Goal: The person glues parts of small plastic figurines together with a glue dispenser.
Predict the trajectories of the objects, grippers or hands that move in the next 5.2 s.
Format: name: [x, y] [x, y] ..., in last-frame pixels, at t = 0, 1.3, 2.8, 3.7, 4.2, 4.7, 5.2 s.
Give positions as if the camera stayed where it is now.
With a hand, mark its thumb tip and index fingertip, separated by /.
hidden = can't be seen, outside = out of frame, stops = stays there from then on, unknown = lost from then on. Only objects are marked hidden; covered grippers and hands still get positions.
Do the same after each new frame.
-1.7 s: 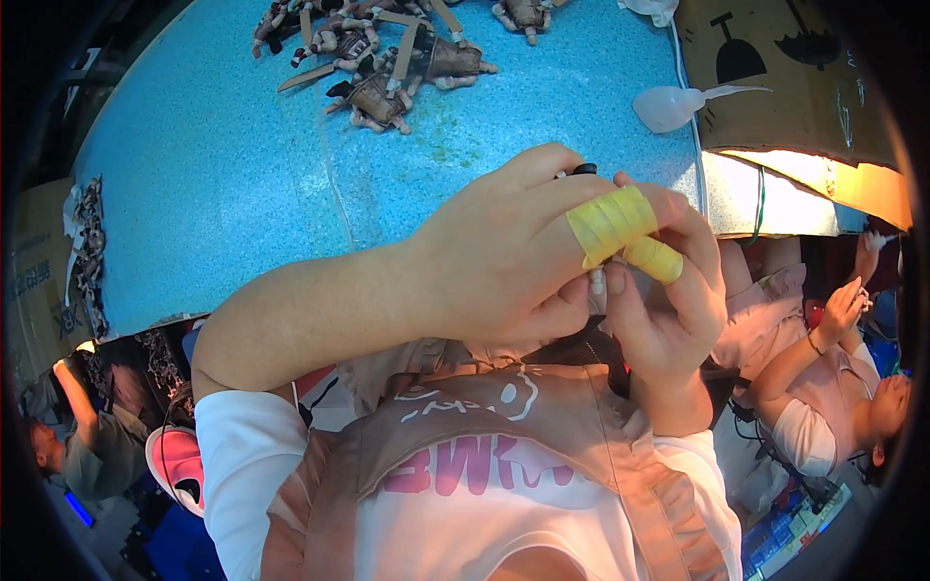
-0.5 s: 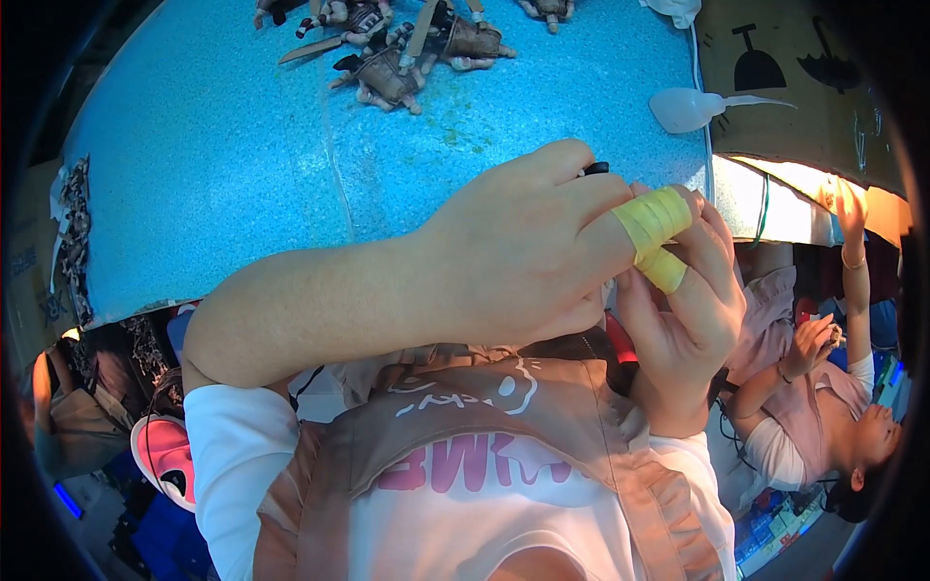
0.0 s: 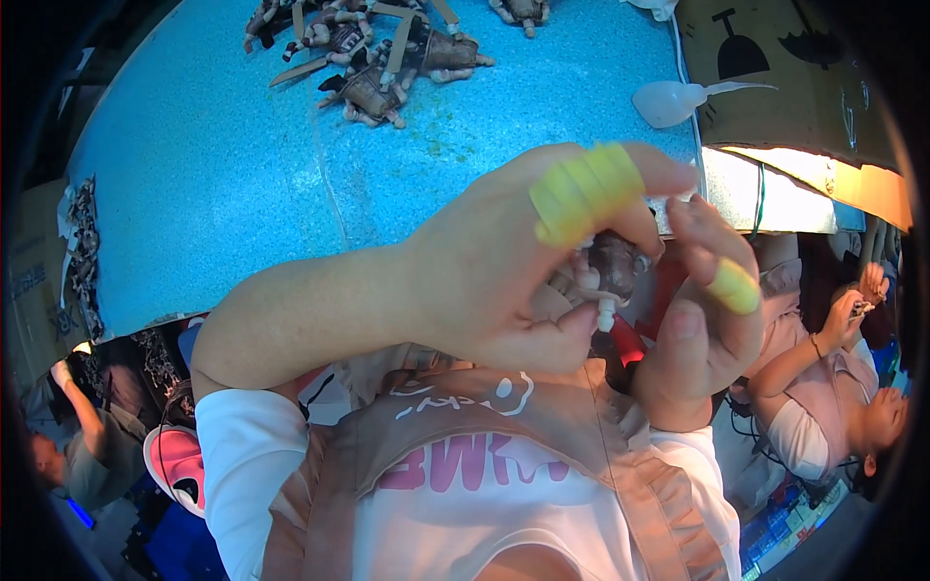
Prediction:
translucent glue bottle with long nozzle: [668, 103] [659, 121] [690, 335] [670, 339] [688, 342] [688, 334] [675, 326]
brown plastic figurine: [607, 270] [166, 103] hidden hidden hidden hidden hidden
left hand: [583, 293]/[683, 173] [182, 97]/[161, 76] [572, 164]/[562, 105] [578, 174]/[573, 118] [576, 173]/[571, 118] [574, 174]/[572, 118] [571, 178]/[567, 115]
right hand: [671, 309]/[692, 246] [636, 128]/[658, 95] [655, 342]/[708, 336] [648, 350]/[689, 351] [647, 351]/[697, 350] [653, 348]/[699, 339] [643, 348]/[682, 333]

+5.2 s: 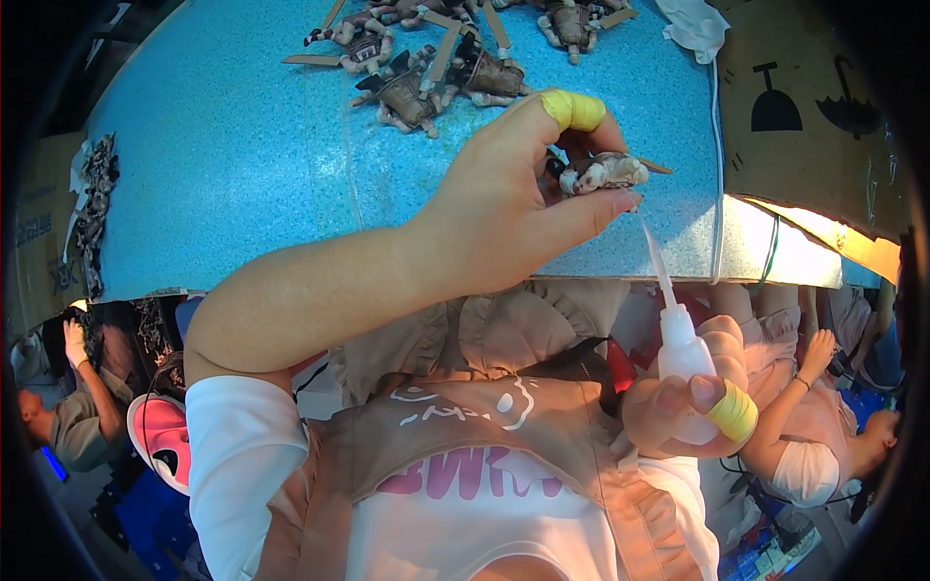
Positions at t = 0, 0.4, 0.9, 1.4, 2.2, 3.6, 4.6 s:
translucent glue bottle with long nozzle: [684, 366] [728, 231] [696, 151] stops
brown plastic figurine: [602, 173] [586, 164] [558, 151] [563, 168] [621, 240] [624, 258] [633, 247]
small beige figurine part: hidden hidden hidden hidden [684, 249] [639, 282] [641, 220]
left hand: [597, 206]/[603, 143] [597, 204]/[601, 139] [558, 177]/[565, 126] [560, 191]/[569, 141] [600, 271]/[622, 218] [606, 282]/[647, 240] [618, 292]/[640, 196]
right hand: [650, 383]/[689, 372] [707, 236]/[714, 211] [685, 177]/[716, 162] [764, 94]/[759, 90] [678, 271]/[704, 241] [644, 276]/[664, 261] [602, 289]/[660, 214]

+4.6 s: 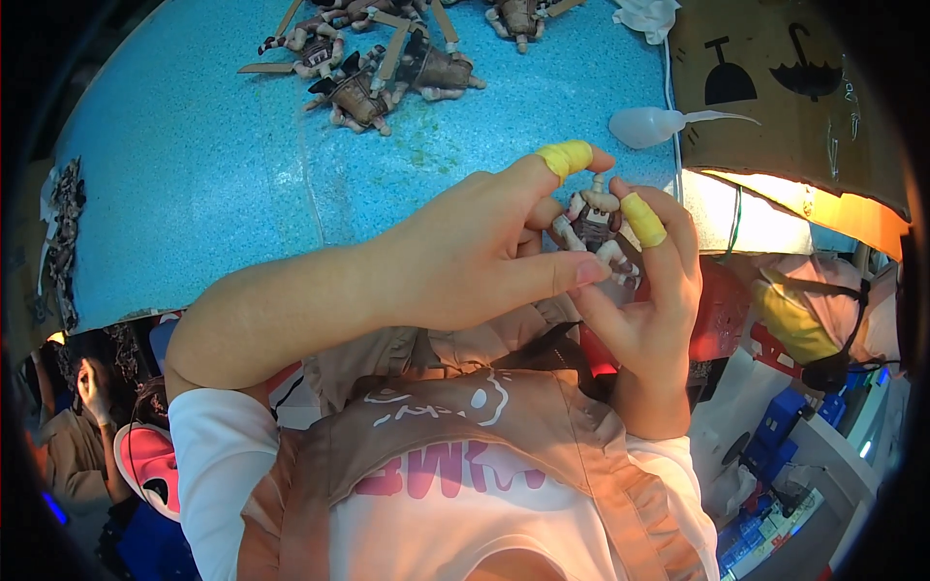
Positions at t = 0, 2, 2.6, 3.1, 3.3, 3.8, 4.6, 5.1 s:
translucent glue bottle with long nozzle: [645, 126] [645, 126] [645, 126] [645, 126] [645, 126] [661, 126] [594, 129] [577, 124]
brown plastic figurine: [593, 225] [576, 224] [592, 244] [577, 217] [581, 202] [513, 68] hidden hidden
small beige figurine part: [599, 199] [582, 246] [584, 246] [585, 245] [586, 226] hidden hidden hidden
left hand: [581, 269]/[596, 176] [568, 269]/[608, 137] [568, 263]/[640, 190] [574, 266]/[608, 127] [582, 253]/[599, 103] [531, 112]/[542, 59] [330, 72]/[315, 25] [281, 34]/[276, 25]
right hand: [566, 270]/[617, 191] [570, 270]/[607, 204] [588, 264]/[609, 193] [670, 247]/[682, 194] [685, 240]/[724, 200] [647, 132]/[688, 113] [568, 137]/[583, 125] [581, 155]/[607, 139]

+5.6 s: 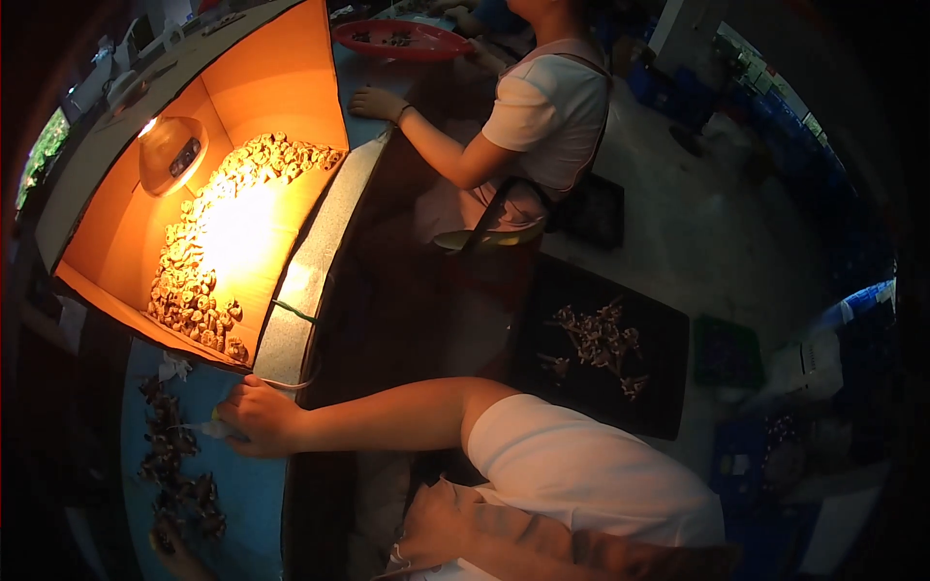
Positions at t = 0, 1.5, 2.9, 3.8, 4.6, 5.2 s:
translucent glue bottle with long nozzle: [218, 427] [219, 427] [253, 390] [205, 461] [251, 520] [245, 528]
brown plastic figurine: hidden hidden [221, 466] [244, 479] [222, 490] [222, 490]
left hand: [158, 522]/[153, 519] [216, 498]/[218, 487] [230, 466]/[212, 441] [260, 489]/[247, 460] [238, 485]/[211, 479] [238, 484]/[209, 479]
right hand: [236, 441]/[230, 420] [234, 442]/[229, 420] [265, 400]/[252, 363] [215, 435]/[196, 432] [285, 512]/[265, 494] [279, 522]/[261, 508]

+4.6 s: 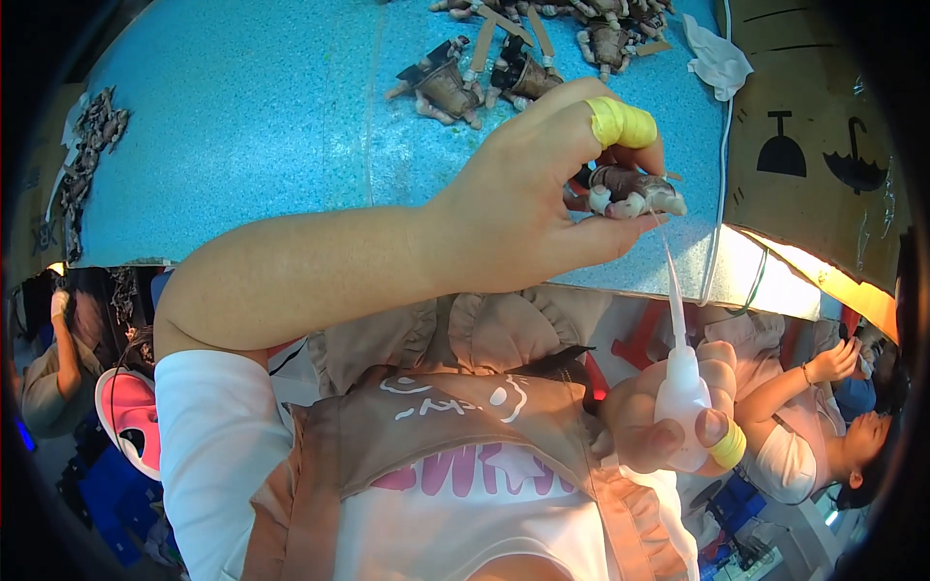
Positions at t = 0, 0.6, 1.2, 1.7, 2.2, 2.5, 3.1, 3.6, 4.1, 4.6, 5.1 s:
translucent glue bottle with long nozzle: [683, 404] [683, 412] [680, 410] [680, 405] [690, 399] [698, 400] [714, 391] [677, 132] [696, 154] stops
brown plastic figurine: [628, 192] [629, 191] [631, 192] [630, 191] [628, 185] [627, 189] [628, 187] [571, 152] [575, 156] [586, 184] [627, 216]
left hand: [634, 228]/[648, 167] [631, 222]/[652, 165] [628, 218]/[649, 164] [620, 211]/[647, 159] [614, 209]/[645, 159] [617, 212]/[641, 158] [623, 218]/[640, 158] [572, 171]/[576, 121] [575, 180]/[583, 134] [587, 209]/[601, 167] [610, 237]/[634, 194]
right hand: [665, 421]/[710, 414] [664, 434]/[703, 425] [666, 436]/[701, 425] [663, 432]/[693, 424] [680, 427]/[706, 421] [681, 420]/[710, 411] [692, 382]/[736, 365] [649, 143]/[681, 130] [761, 167]/[765, 164] [786, 188]/[784, 179] [697, 295]/[730, 265]

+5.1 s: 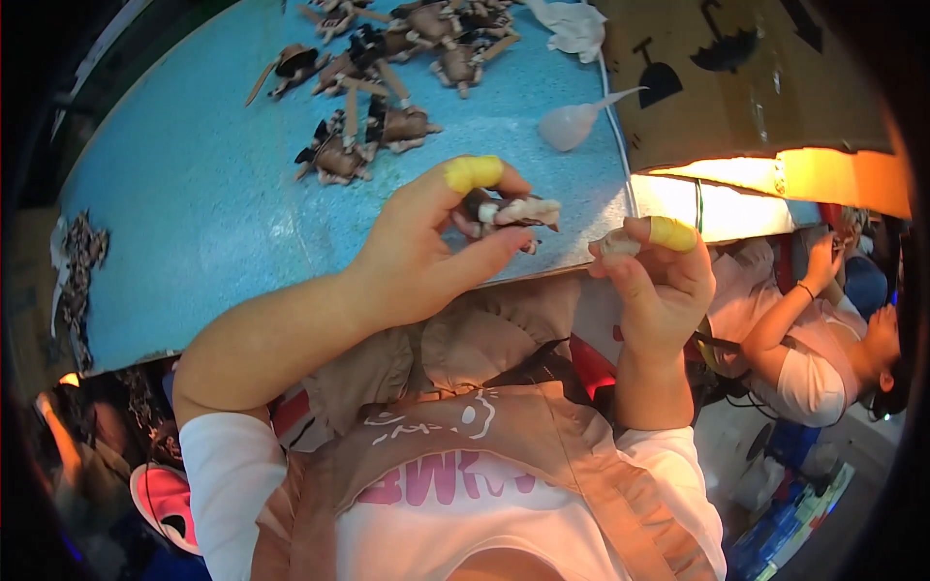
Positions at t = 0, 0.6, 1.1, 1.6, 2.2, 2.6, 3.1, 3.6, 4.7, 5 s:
brown plastic figurine: [511, 212] [511, 238] [518, 238] [527, 239] [528, 246] [527, 255] [522, 257] [528, 264] [519, 265] [518, 251]
small beige figurine part: [619, 244] [562, 235] [561, 235] [556, 244] [541, 264] [540, 271] [536, 271] [539, 279] [529, 282] [533, 269]
left hand: [502, 236]/[512, 190] [524, 272]/[531, 214] [516, 264]/[534, 212] [519, 270]/[540, 213] [508, 269]/[535, 218] [502, 277]/[533, 233] [500, 278]/[531, 230] [500, 285]/[536, 240] [495, 285]/[529, 240] [499, 275]/[525, 230]
right hand: [603, 257]/[629, 215] [550, 257]/[585, 239] [544, 262]/[576, 238] [541, 269]/[564, 265] [550, 266]/[561, 247] [550, 274]/[567, 254] [548, 279]/[562, 261] [554, 291]/[565, 262] [544, 278]/[565, 246] [546, 263]/[565, 237]

